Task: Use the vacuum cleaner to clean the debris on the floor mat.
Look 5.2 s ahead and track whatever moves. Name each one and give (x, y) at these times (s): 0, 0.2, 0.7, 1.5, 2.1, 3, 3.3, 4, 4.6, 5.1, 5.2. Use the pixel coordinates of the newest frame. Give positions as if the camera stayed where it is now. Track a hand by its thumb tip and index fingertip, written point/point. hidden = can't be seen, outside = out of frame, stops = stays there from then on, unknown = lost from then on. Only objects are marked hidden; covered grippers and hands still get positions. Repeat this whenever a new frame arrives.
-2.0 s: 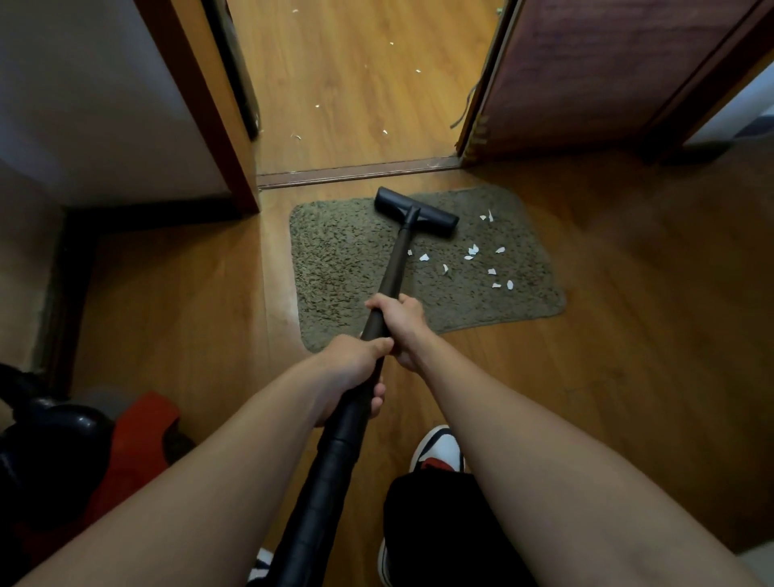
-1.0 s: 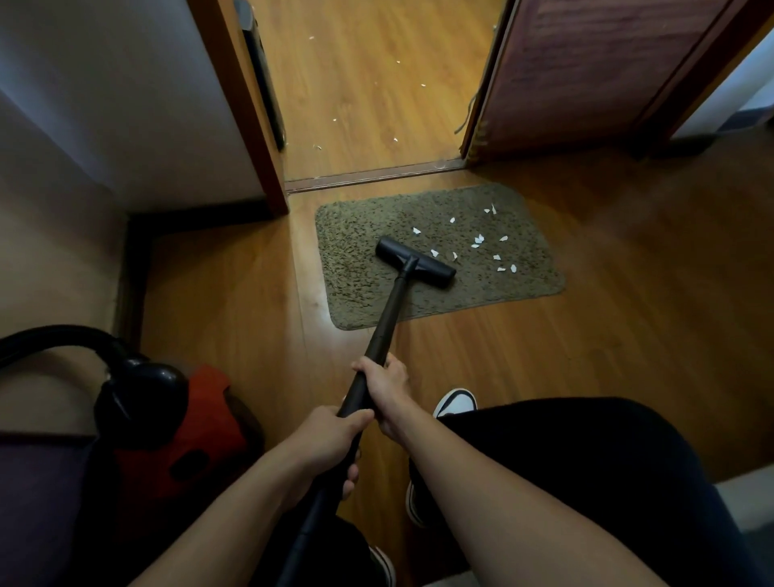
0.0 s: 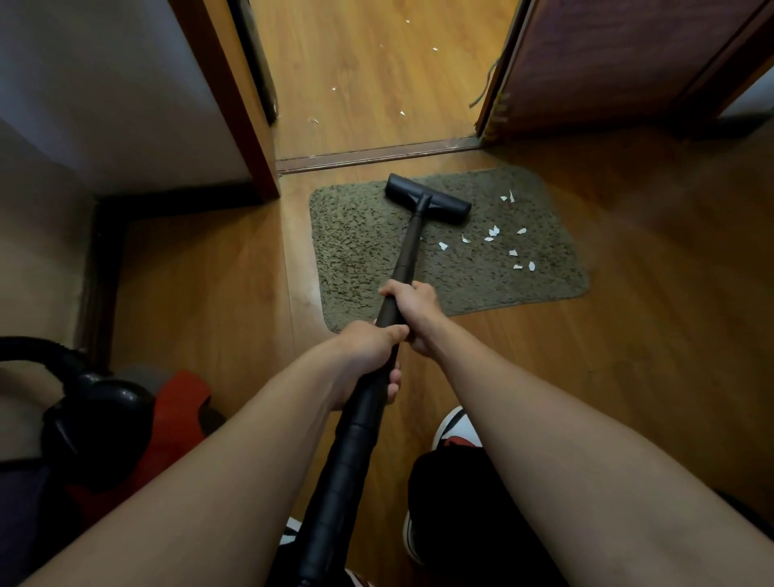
black vacuum wand with floor nozzle: (402, 272) (391, 299) (356, 391) (413, 325) (431, 308) (374, 343) (390, 299) (404, 294) (360, 400) (379, 401) (393, 384)
left hand: (410, 331)/(406, 349) (395, 365)/(391, 381) (344, 493)/(335, 505) (412, 398)/(406, 416) (436, 373)/(429, 397) (373, 424)/(368, 439) (393, 363)/(391, 380) (409, 356)/(404, 377) (345, 516)/(334, 526) (366, 509)/(353, 522) (383, 485)/(373, 498)
right hand: (378, 292)/(387, 294) (368, 317)/(374, 319) (333, 401)/(343, 396) (390, 340)/(394, 340) (404, 324)/(410, 325) (351, 357)/(358, 356) (368, 318)/(374, 317) (376, 311)/(385, 313) (333, 414)/(346, 403) (351, 411)/(363, 406) (363, 396)/(374, 392)

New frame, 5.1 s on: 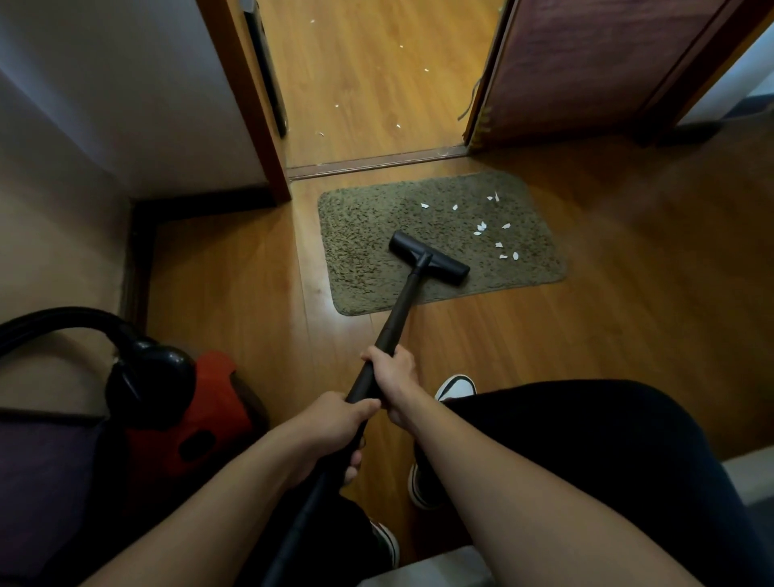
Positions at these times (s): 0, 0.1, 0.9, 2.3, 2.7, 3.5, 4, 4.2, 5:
black vacuum wand with floor nozzle: (387, 339) (398, 327) (414, 300) (409, 233) (397, 260) (389, 246) (420, 216) (422, 218) (377, 298)
left hand: (381, 404)/(371, 418) (393, 388)/(385, 402) (413, 352)/(407, 370) (412, 265)/(410, 282) (397, 298)/(396, 310) (385, 280)/(383, 300) (417, 244)/(409, 253) (420, 249)/(413, 267) (363, 346)/(355, 350)
right hand: (365, 353)/(374, 353) (374, 342)/(382, 343) (392, 314)/(398, 317) (391, 254)/(398, 253) (378, 283)/(384, 280) (368, 266)/(379, 265) (399, 231)/(402, 235) (402, 236)/(404, 239) (351, 316)/(364, 312)

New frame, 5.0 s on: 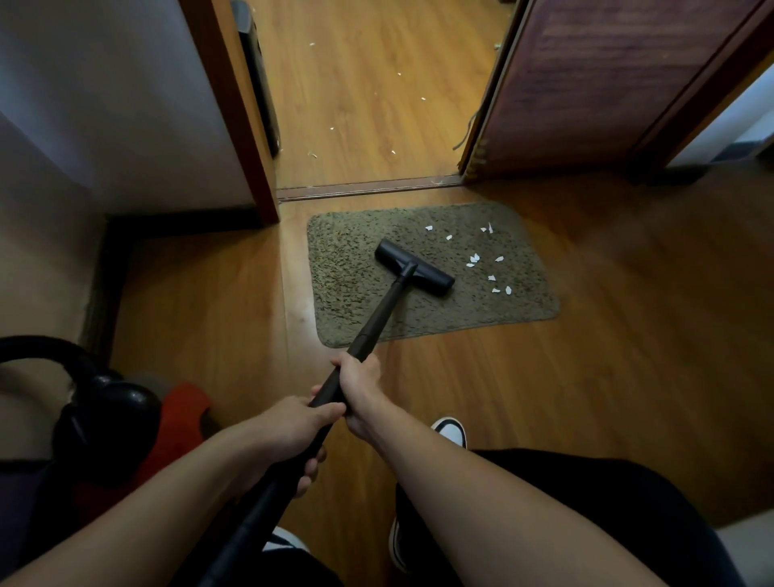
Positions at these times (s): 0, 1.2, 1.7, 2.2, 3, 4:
black vacuum wand with floor nozzle: (362, 345) (410, 268) (395, 319) (415, 297) (430, 267) (350, 335)
left hand: (343, 406)/(334, 406) (406, 306)/(397, 322) (383, 371)/(370, 374) (411, 340)/(405, 338) (426, 302)/(424, 316) (322, 397)/(316, 383)
right hand: (332, 363)/(347, 356) (386, 285)/(391, 286) (368, 338)/(376, 336) (389, 312)/(397, 314) (409, 286)/(418, 285) (320, 366)/(335, 353)

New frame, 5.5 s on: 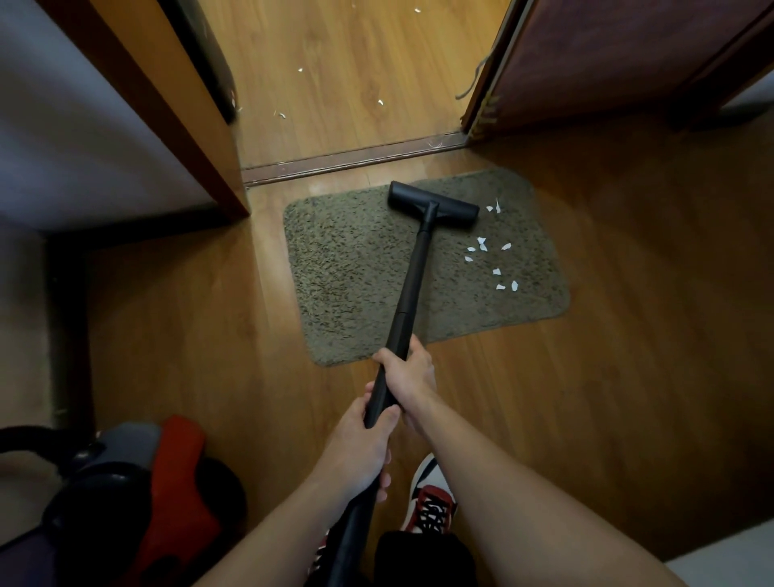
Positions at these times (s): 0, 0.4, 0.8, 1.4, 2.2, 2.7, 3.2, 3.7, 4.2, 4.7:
black vacuum wand with floor nozzle: (399, 333) (365, 379) (377, 355) (410, 293) (340, 421) (319, 477) (316, 507) (347, 463) (432, 386) (473, 336)
left hand: (396, 402)/(384, 390) (352, 464)/(333, 430) (368, 427)/(361, 416) (406, 350)/(405, 355) (323, 515)/(318, 480) outside/(274, 551) outside (320, 583)/(307, 520) (422, 467)/(415, 454) (467, 401)/(458, 399)
right hand: (371, 353)/(381, 340) (334, 403)/(344, 392) (352, 372)/(363, 365) (387, 312)/(395, 309) (318, 442)/(327, 430) (278, 504)/(307, 476) (267, 542)/(314, 496) (306, 480)/(330, 460) (406, 402)/(413, 395) (446, 350)/(450, 349)

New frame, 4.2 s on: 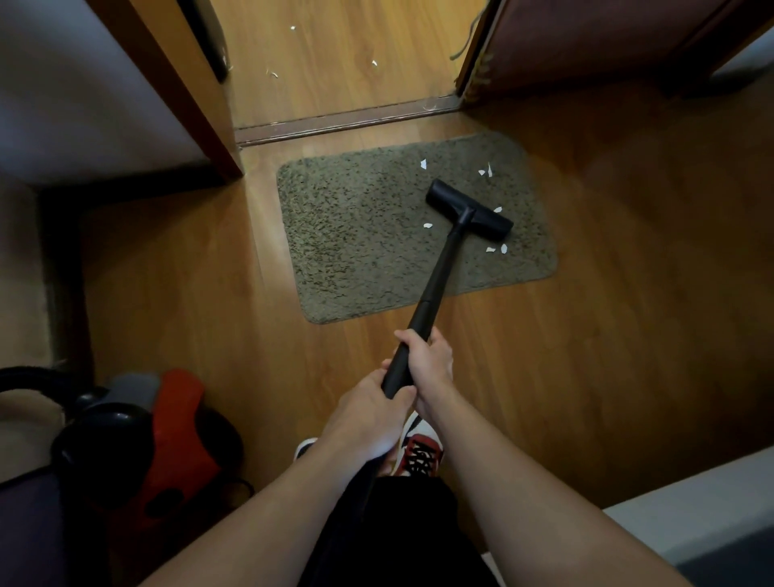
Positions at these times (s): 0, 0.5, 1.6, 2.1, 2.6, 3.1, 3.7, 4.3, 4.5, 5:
black vacuum wand with floor nozzle: (422, 318) (461, 274) (348, 377) (388, 357) (451, 306) (474, 284) (389, 358) (386, 362) (413, 335) (470, 271)
left hand: (411, 385)/(405, 376) (454, 328)/(446, 329) (318, 459)/(315, 438) (360, 425)/(351, 413) (436, 359)/(425, 350) (460, 336)/(450, 336) (356, 434)/(351, 426) (363, 440)/(356, 432) (392, 406)/(386, 406) (459, 319)/(446, 321)
right hand: (398, 335)/(405, 330) (436, 289)/(440, 290) (316, 395)/(333, 384) (360, 366)/(370, 365) (425, 313)/(432, 315) (446, 294)/(453, 295) (356, 371)/(367, 367) (358, 373)/(371, 368) (383, 349)/(392, 347) (442, 282)/(448, 283)

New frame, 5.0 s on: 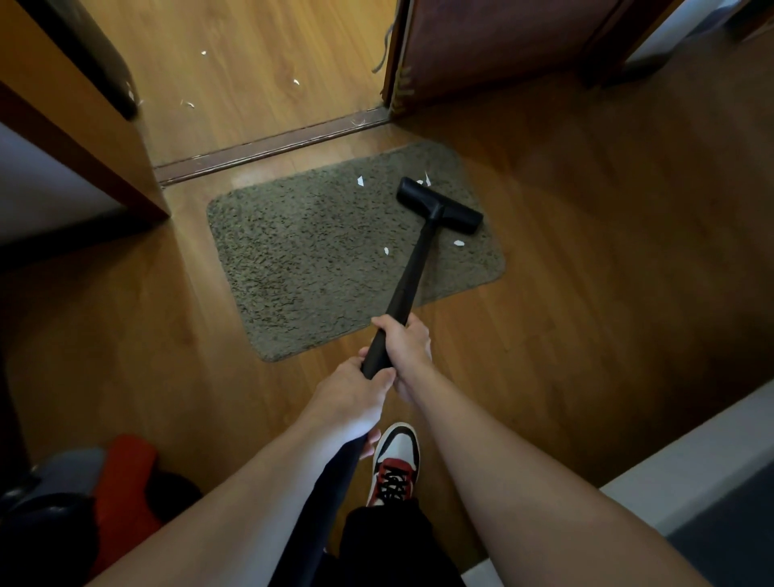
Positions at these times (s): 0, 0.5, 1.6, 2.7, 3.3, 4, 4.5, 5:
black vacuum wand with floor nozzle: (399, 306) (412, 257) (364, 321) (287, 434) (342, 376) (356, 343) (270, 431) (351, 409)
left hand: (389, 363)/(379, 364) (407, 307)/(402, 314) (348, 387)/(345, 388) (252, 541)/(246, 551) (321, 461)/(317, 472) (342, 420)/(340, 434) (243, 536)/(234, 552) (320, 501)/(316, 502)
right hand: (375, 320)/(383, 318) (388, 273)/(397, 275) (339, 339)/(351, 335) (253, 447)/(276, 433) (314, 391)/(330, 383) (332, 358)/(348, 352) (246, 445)/(265, 431) (324, 421)/(340, 412)

